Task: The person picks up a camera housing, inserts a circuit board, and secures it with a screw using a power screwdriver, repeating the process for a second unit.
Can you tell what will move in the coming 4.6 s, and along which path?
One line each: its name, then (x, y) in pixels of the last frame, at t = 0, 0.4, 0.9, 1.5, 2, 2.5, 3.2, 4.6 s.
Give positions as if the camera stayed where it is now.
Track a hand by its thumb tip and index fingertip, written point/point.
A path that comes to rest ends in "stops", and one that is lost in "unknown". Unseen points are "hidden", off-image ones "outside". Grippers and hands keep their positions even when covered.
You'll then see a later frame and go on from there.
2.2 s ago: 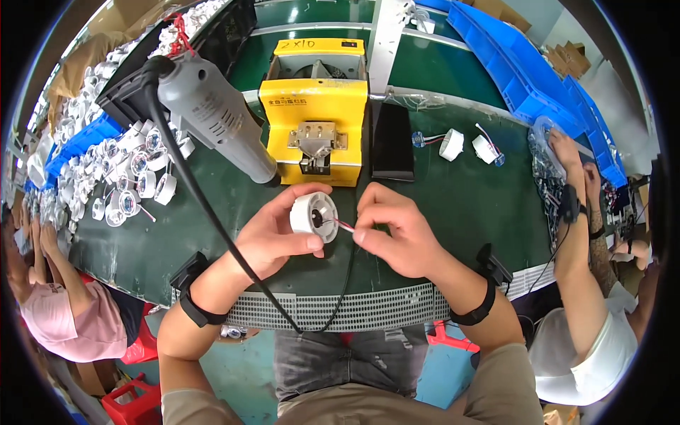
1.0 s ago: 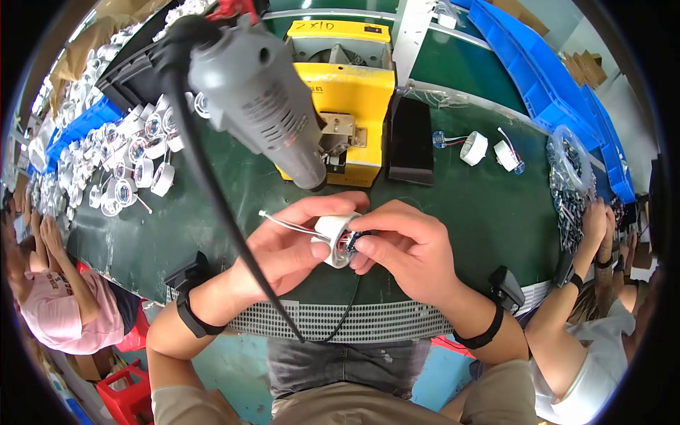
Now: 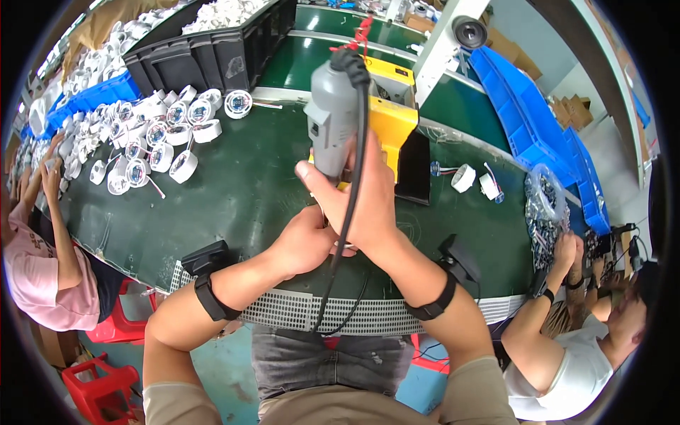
grey power screwdriver: (333, 119) (466, 103) (452, 96) (447, 123) (442, 160) (430, 151) (335, 112) (335, 112)
white round camera housing: (355, 229) (349, 221) (348, 219) (346, 215) (348, 215) (346, 213) (227, 133) hidden
white round camera housing: (463, 177) (463, 177) (463, 177) (463, 177) (463, 177) (463, 177) (463, 177) (333, 235)
blue circuit board with wires: (355, 226) (346, 220) (347, 219) (345, 216) (346, 215) (345, 214) hidden hidden
blue circuit board with wires: (436, 169) (436, 169) (436, 169) (436, 169) (436, 169) (436, 169) (436, 169) (351, 280)
left hand: (348, 218)/(358, 216) (348, 215)/(353, 207) (347, 212)/(351, 205) (343, 208)/(349, 202) (344, 209)/(351, 204) (346, 208)/(351, 203) (227, 141)/(197, 118) (344, 261)/(348, 205)
right hand: (307, 173)/(343, 124) (420, 96)/(432, 72) (404, 97)/(412, 80) (395, 126)/(402, 106) (389, 161)/(397, 131) (378, 159)/(386, 134) (400, 148)/(406, 121) (362, 233)/(352, 210)

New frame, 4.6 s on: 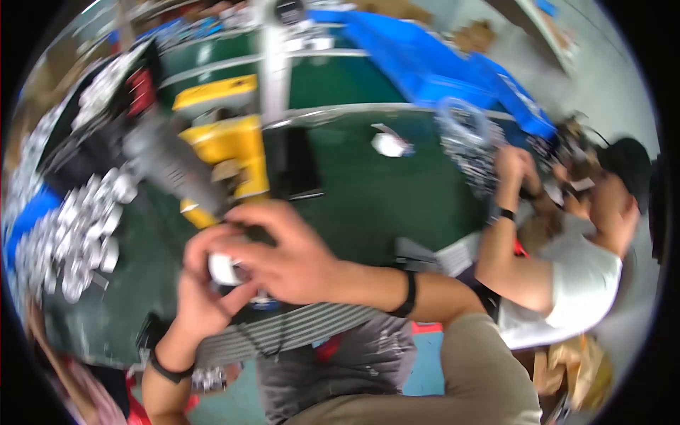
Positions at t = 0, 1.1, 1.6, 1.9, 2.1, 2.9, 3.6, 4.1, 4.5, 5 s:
grey power screwdriver: (175, 165) (175, 165) (175, 165) (175, 165) (175, 165) (175, 165) (212, 103) (204, 105) (210, 150) (201, 173)
white round camera housing: (224, 268) (244, 264) (253, 264) (242, 252) (244, 255) (269, 251) (265, 238) stops
blue circuit board with wires: (262, 302) (287, 261) (281, 242) (277, 231) (270, 250) (249, 254) (246, 245) stops
left hand: (252, 286)/(229, 234) (213, 243)/(238, 233) (226, 246)/(250, 229) (212, 242)/(232, 222) (222, 253)/(232, 219) (262, 265)/(254, 223) (249, 241)/(254, 226) stops
right hand: (247, 256)/(214, 243) (267, 262)/(276, 261) (258, 258)/(261, 249) (276, 244)/(271, 228) (273, 258)/(266, 244) (263, 248)/(260, 227) (219, 106)/(239, 66) (216, 105)/(229, 79) (230, 140)/(236, 113) (224, 173)/(227, 139)

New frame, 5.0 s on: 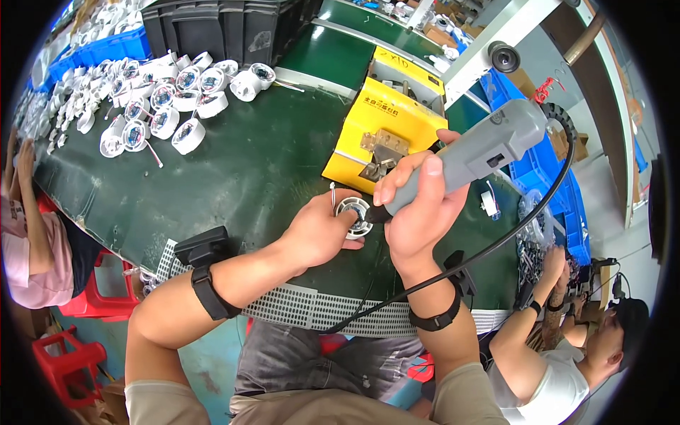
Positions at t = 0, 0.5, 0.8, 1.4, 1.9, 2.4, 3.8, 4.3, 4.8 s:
grey power screwdriver: (470, 157) (459, 147) (382, 108) stops
white round camera housing: (354, 217) (342, 215) (279, 175) (287, 132) (295, 97) stops
white round camera housing: (489, 203) (489, 203) (489, 203) (470, 191) (363, 224) (364, 223) (350, 212) (368, 219) (370, 216)
blue circuit board with wires: (496, 215) (496, 215) (496, 215) hidden hidden (338, 220) hidden (366, 217) (364, 216)
left hand: (352, 212)/(358, 204) (350, 207)/(354, 201) (283, 172)/(287, 149) (348, 219)/(354, 220) (354, 221)/(359, 195) (367, 239)/(373, 199) (335, 183)/(352, 181) (360, 196)/(379, 185) (368, 206)/(385, 186)
right hand: (432, 156)/(435, 129) (396, 168)/(406, 137) (445, 157)/(458, 139) (432, 193)/(478, 162) (375, 221)/(379, 189) (380, 225)/(375, 206) (386, 217)/(395, 205) (377, 225)/(378, 209) (376, 224)/(391, 210)

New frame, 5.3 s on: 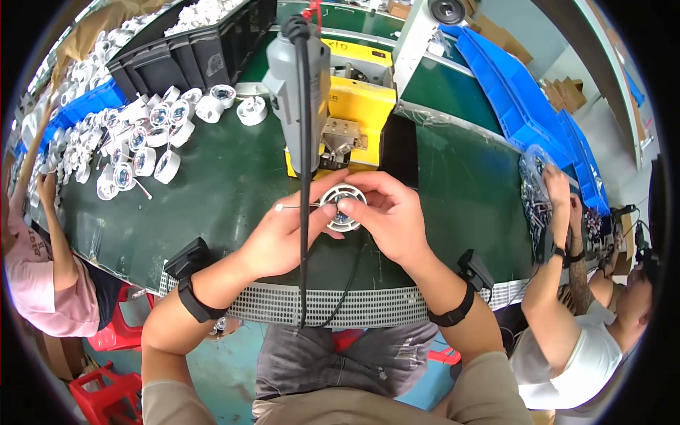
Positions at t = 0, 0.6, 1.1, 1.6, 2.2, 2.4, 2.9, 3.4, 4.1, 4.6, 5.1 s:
grey power screwdriver: (297, 101) (297, 101) (297, 101) (297, 101) (301, 105) (414, 82) (402, 64) (400, 63) (399, 136) stops
white round camera housing: (343, 207) (314, 205) (308, 203) (337, 208) (331, 210) (339, 211) (337, 211) (339, 210) (334, 209) stops
left hand: (334, 207)/(346, 175) (299, 212)/(315, 178) (295, 206)/(307, 173) (339, 209)/(346, 187) (339, 205)/(346, 193) (342, 213)/(345, 197) (340, 214)/(349, 195) (340, 213)/(349, 194) (337, 210)/(347, 194) stops
right hand: (344, 205)/(345, 182) (316, 209)/(320, 185) (316, 207)/(323, 188) (348, 198)/(347, 186) (290, 129)/(311, 87) (410, 84)/(404, 55) (392, 64)/(398, 45) (391, 66)/(395, 45) (393, 161)/(393, 107) (386, 157)/(391, 108) (398, 163)/(395, 107)

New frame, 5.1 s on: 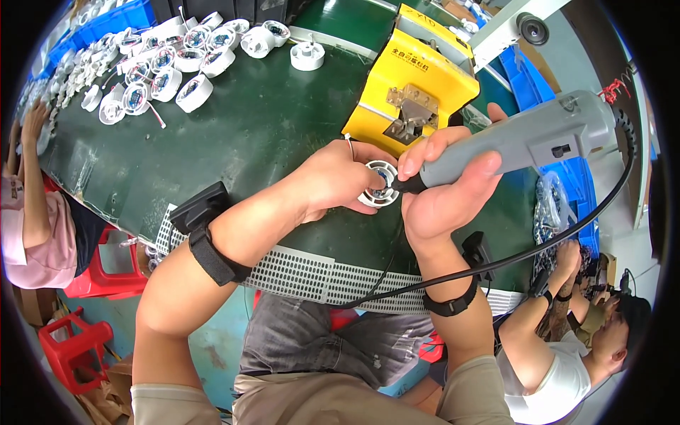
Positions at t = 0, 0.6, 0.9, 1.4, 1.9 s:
grey power screwdriver: (512, 140) (512, 140) (510, 140) (504, 154) (479, 127)
white round camera housing: (378, 183) (378, 183) (379, 184) (382, 185) (231, 75)
left hand: (382, 183)/(393, 173) (381, 173)/(393, 171) (385, 174)/(394, 171) (392, 177)/(396, 169) (269, 100)/(267, 65)
right hand: (508, 162)/(486, 101) (505, 162)/(483, 103) (501, 165)/(479, 103) (487, 178)/(474, 118) (450, 144)/(463, 111)

